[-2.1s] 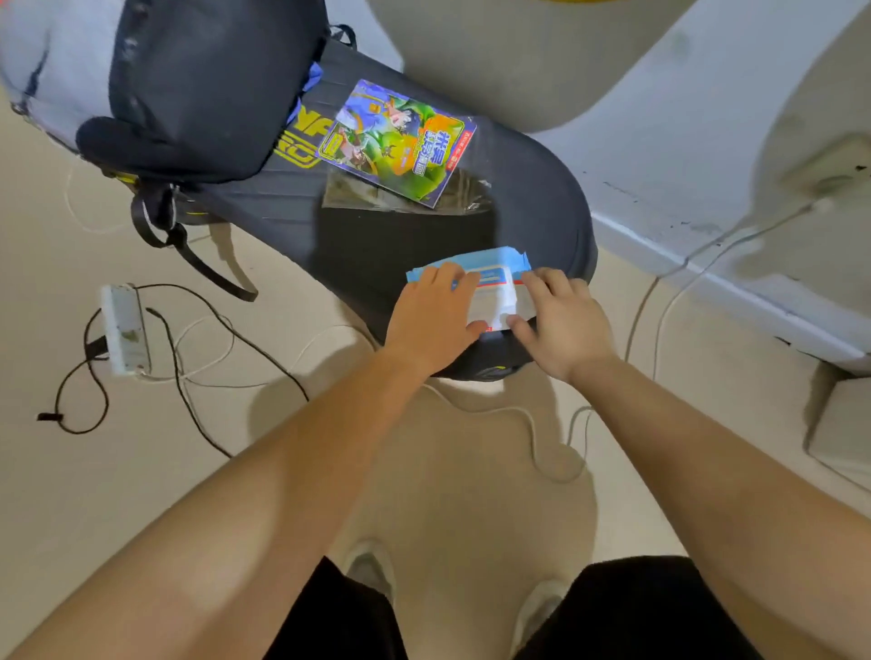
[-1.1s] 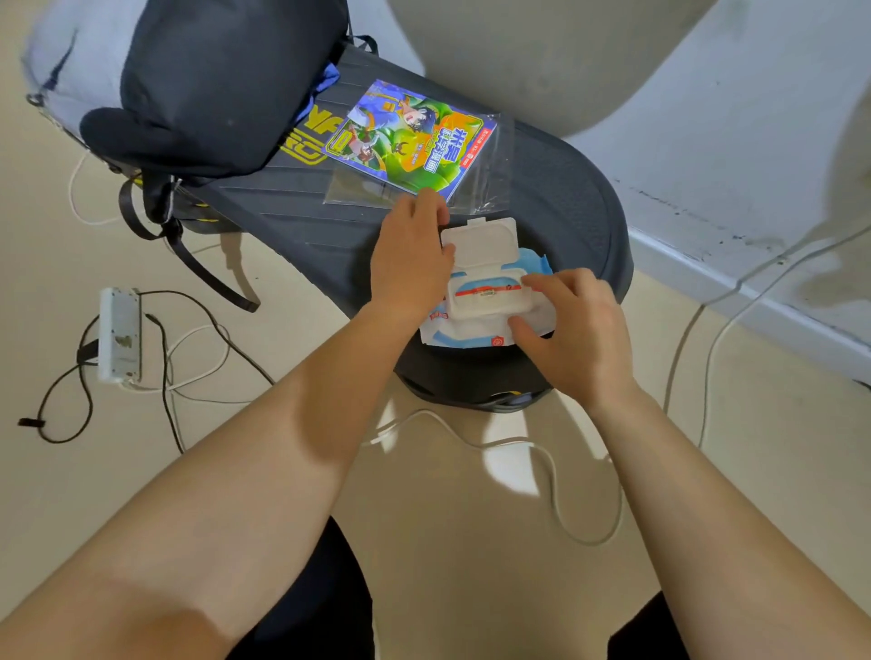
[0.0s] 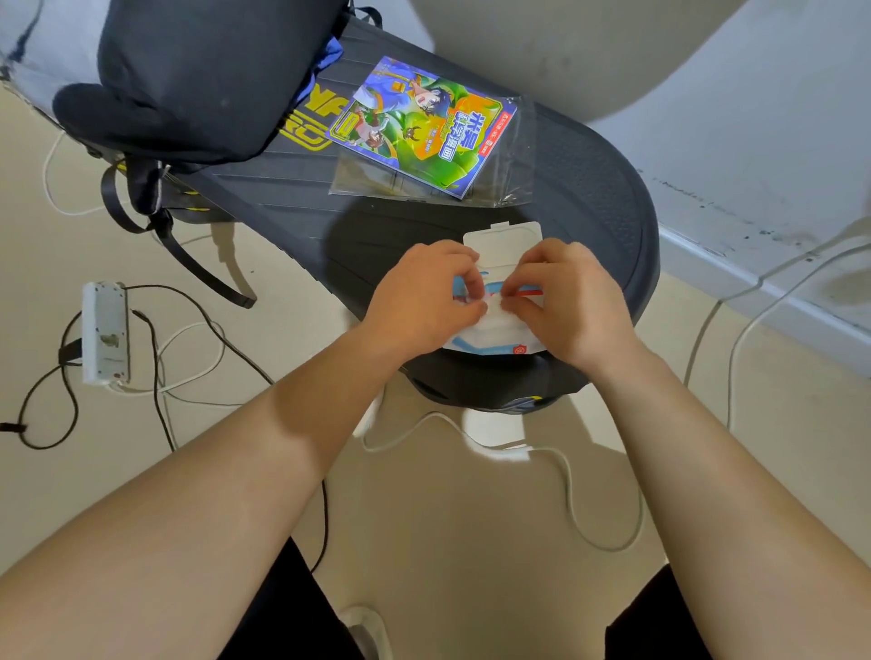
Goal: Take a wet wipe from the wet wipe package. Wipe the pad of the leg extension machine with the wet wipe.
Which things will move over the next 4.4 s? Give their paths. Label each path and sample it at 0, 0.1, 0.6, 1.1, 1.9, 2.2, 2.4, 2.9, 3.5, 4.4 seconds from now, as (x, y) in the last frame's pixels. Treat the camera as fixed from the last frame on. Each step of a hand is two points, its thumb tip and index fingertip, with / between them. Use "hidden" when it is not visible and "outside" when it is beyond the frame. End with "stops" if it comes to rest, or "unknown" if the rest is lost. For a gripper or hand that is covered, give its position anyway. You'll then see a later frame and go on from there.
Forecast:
blue and white wet wipe package: (493, 308) (490, 308) (505, 306) (516, 305) (519, 305) (557, 333) stops
white wet wipe: (495, 298) (493, 297) (535, 269) (594, 343) (647, 341) (718, 367) outside hidden hidden hidden
left hand: (486, 301)/(481, 296) (485, 302)/(483, 294) (489, 299)/(481, 266) (510, 303)/(520, 288) (520, 321)/(527, 305) (601, 362)/(590, 309) outside unknown
right hand: (505, 294)/(504, 292) (507, 288)/(505, 289) (572, 231)/(570, 240) (572, 275)/(546, 262) (642, 297)/(624, 274) (727, 322)/(694, 325) unknown

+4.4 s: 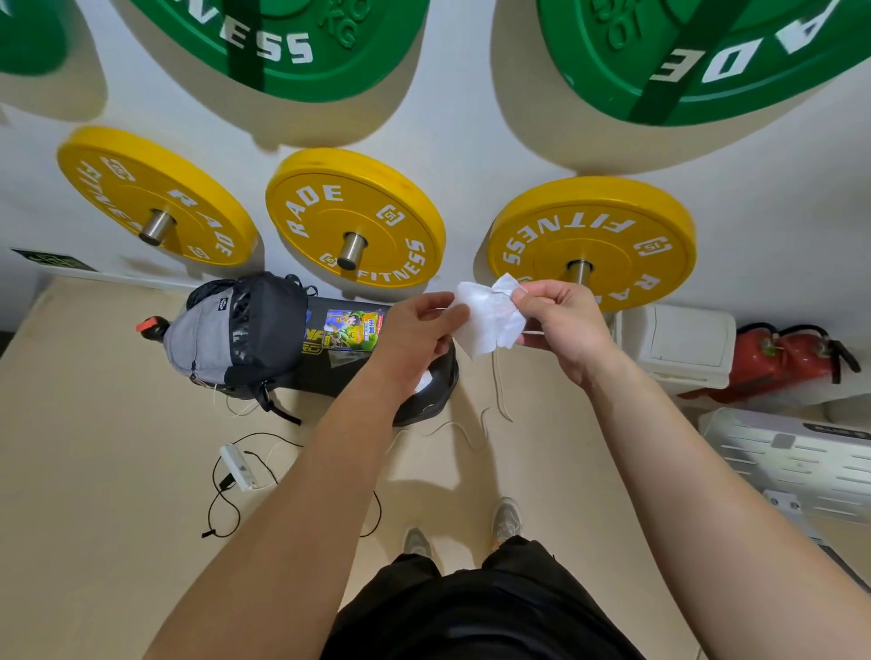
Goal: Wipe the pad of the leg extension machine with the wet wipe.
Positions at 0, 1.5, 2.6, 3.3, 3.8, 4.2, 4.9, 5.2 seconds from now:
white wet wipe: (489, 316) outside outside outside outside outside outside outside
left hand: (467, 311)/(458, 302) outside outside outside outside outside outside outside
right hand: (514, 294)/(507, 299) outside outside outside outside outside outside outside

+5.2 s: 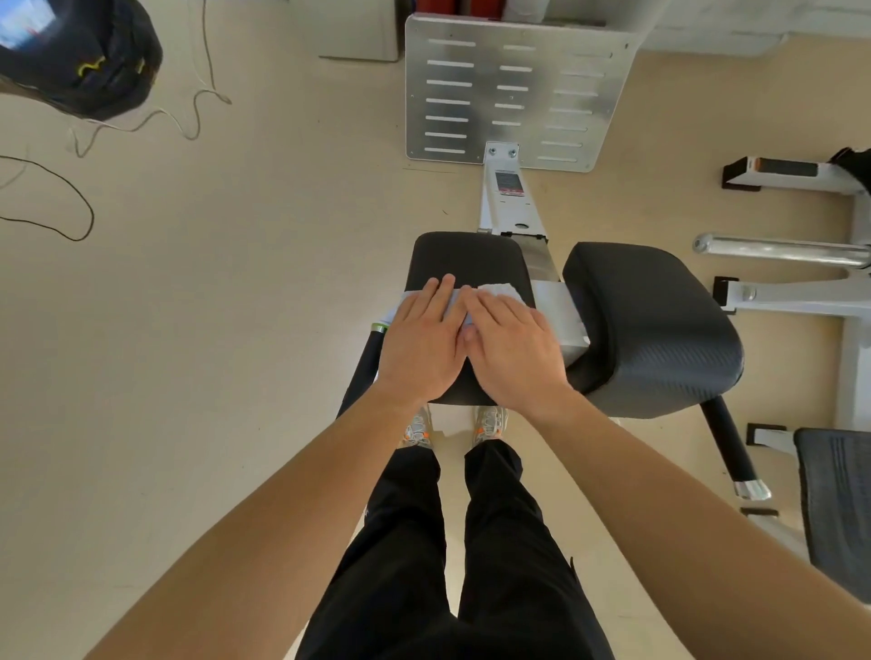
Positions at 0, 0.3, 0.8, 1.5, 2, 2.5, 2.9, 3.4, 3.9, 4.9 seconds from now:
white wet wipe: (472, 306) (488, 317) (468, 263) (467, 244) (462, 266) (442, 298) (449, 277) (486, 278) (487, 263) (467, 361)
left hand: (471, 322)/(459, 293) (466, 323)/(451, 291) (461, 270)/(451, 240) (459, 246)/(452, 221) (451, 267)/(448, 235) (432, 302)/(438, 263) (427, 276)/(429, 242) (475, 286)/(479, 258) (469, 268)/(480, 250) (457, 403)/(448, 354)
right hand: (470, 324)/(470, 296) (521, 315)/(532, 281) (476, 270)/(484, 245) (474, 250)/(482, 228) (469, 275)/(473, 246) (449, 301)/(449, 265) (461, 279)/(467, 252) (495, 289)/(501, 261) (501, 271)/(504, 247) (474, 396)/(491, 346)

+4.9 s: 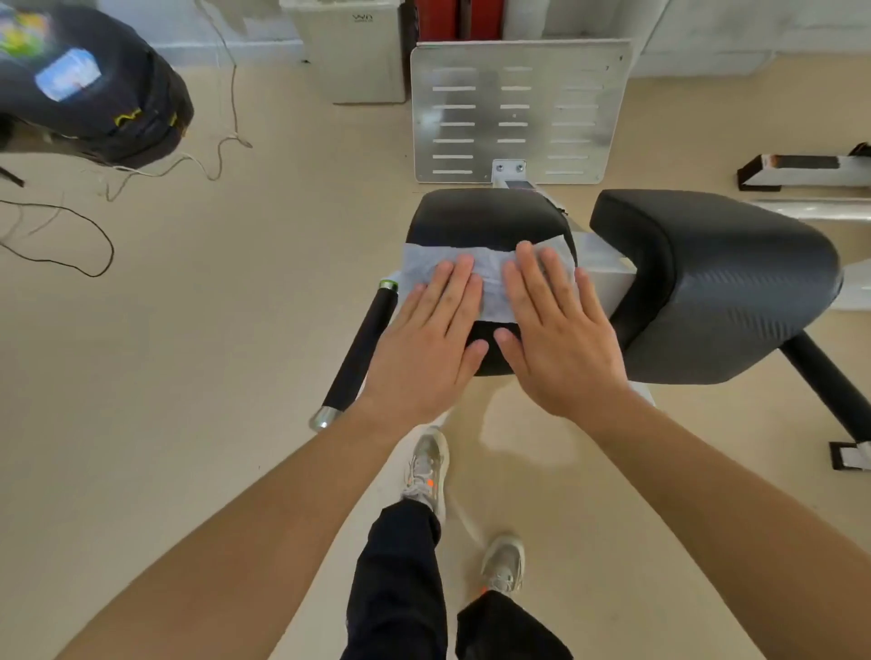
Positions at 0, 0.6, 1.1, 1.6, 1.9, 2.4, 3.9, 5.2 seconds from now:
white wet wipe: (490, 282) (506, 277) (507, 298) (489, 306) (474, 358) (465, 364) (520, 314) (718, 313)
left hand: (481, 334)/(467, 277) (491, 300)/(491, 246) (487, 329)/(492, 280) (470, 328)/(465, 284) (461, 392)/(451, 356) (457, 397)/(439, 361) (500, 338)/(498, 292) (689, 313)/(706, 276)
right hand: (502, 326)/(518, 264) (522, 311)/(531, 253) (520, 324)/(536, 268) (497, 336)/(516, 291) (488, 393)/(497, 352) (482, 399)/(486, 357) (530, 330)/(563, 281) (774, 305)/(768, 291)

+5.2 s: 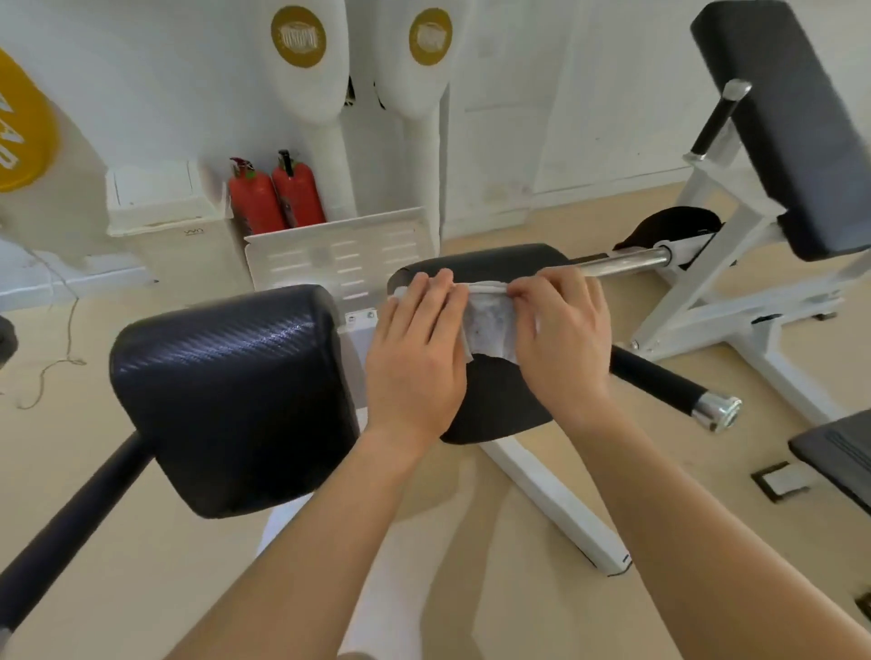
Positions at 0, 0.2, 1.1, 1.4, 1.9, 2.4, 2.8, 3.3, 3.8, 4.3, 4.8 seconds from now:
white wet wipe: (486, 320) (480, 295) (451, 247) (451, 247) (446, 254) (422, 268) (443, 234) (440, 263) (476, 245) (482, 249) (498, 237)
left hand: (454, 324)/(454, 287) (455, 282)/(445, 250) (444, 251)/(434, 253) (442, 249)/(432, 237) (438, 261)/(432, 260) (412, 270)/(409, 270) (432, 238)/(428, 245) (425, 261)/(423, 262) (465, 245)/(466, 246) (474, 249)/(476, 248) (499, 240)/(495, 234)
right hand: (526, 296)/(518, 288) (507, 310)/(505, 274) (462, 234)/(458, 244) (471, 249)/(453, 241) (462, 251)/(447, 250) (433, 261)/(420, 261) (476, 219)/(444, 230) (461, 254)/(444, 255) (515, 228)/(485, 243) (513, 254)/(486, 245) (519, 235)/(502, 235)

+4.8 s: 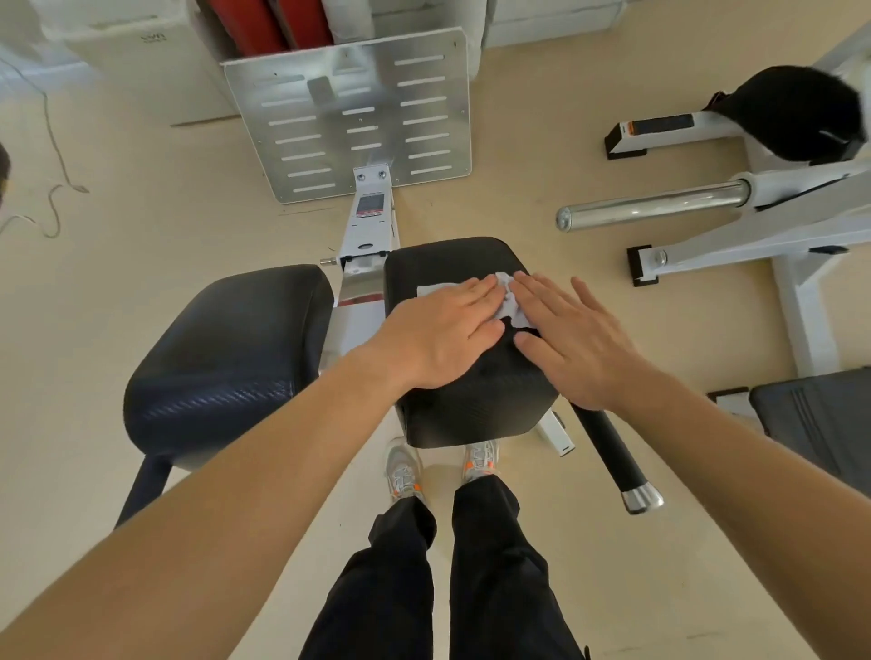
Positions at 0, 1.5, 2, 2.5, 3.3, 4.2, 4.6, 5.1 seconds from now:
white wet wipe: (501, 299) (470, 415) (461, 424) (449, 433) (493, 424) (510, 406) (499, 410) (463, 429)
left hand: (497, 319)/(503, 278) (450, 438)/(441, 416) (445, 453)/(432, 426) (439, 454)/(424, 430) (481, 451)/(474, 424) (503, 426)/(492, 372) (478, 440)/(472, 403) (431, 444)/(446, 434)
right hand: (518, 329)/(512, 275) (481, 438)/(495, 403) (478, 440)/(483, 415) (471, 449)/(464, 428) (507, 438)/(525, 411) (517, 424)/(551, 383) (506, 431)/(543, 389) (478, 445)/(486, 421)

